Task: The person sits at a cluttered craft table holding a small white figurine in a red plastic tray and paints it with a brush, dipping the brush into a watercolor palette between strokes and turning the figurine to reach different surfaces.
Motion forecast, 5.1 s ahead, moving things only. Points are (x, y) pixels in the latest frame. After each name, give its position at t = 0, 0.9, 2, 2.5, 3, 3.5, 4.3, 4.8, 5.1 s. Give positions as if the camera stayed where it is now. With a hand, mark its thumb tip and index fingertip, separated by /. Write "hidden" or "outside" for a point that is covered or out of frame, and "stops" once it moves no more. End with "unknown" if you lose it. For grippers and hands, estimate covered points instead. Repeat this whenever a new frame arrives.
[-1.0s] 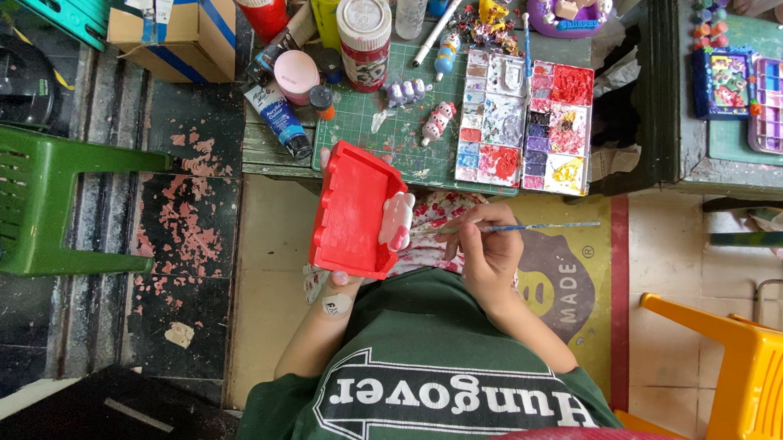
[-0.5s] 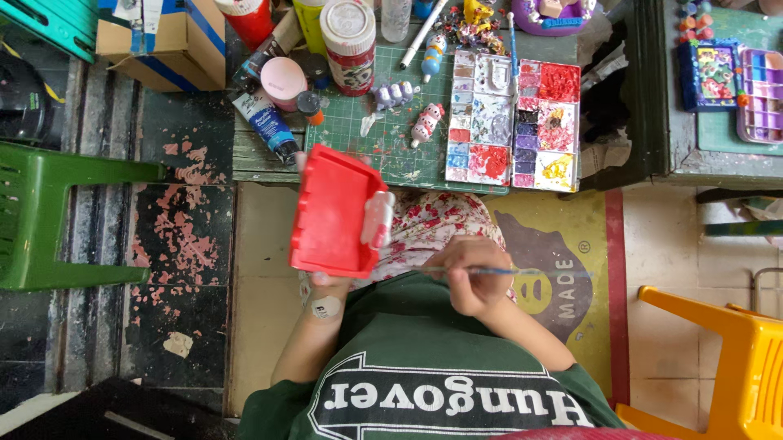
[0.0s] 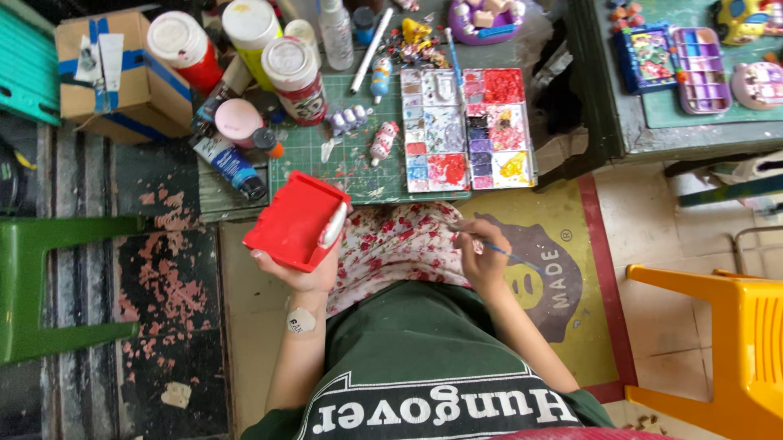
red plastic tray with white figurine: (297, 222) (321, 175) (325, 167) (328, 169) (322, 187) (333, 198) (330, 189) stops
thin blue-handled paintbrush: (481, 242) (592, 188) (502, 112) (470, 121) (495, 185) (450, 230) (413, 225) (435, 216) (439, 221)
left hand: (247, 255)/(293, 185) (277, 199)/(319, 149) (284, 185)/(318, 149) (287, 191)/(323, 150) (263, 211)/(320, 157) (264, 211)/(338, 158) (271, 206)/(324, 157) stops
right hand: (464, 230)/(469, 225) (585, 177)/(582, 178) (484, 104)/(484, 108) (450, 122)/(453, 121) (472, 177)/(476, 177) (423, 222)/(422, 218) (395, 216)/(392, 215) (417, 204)/(412, 203) (421, 209)/(414, 207)

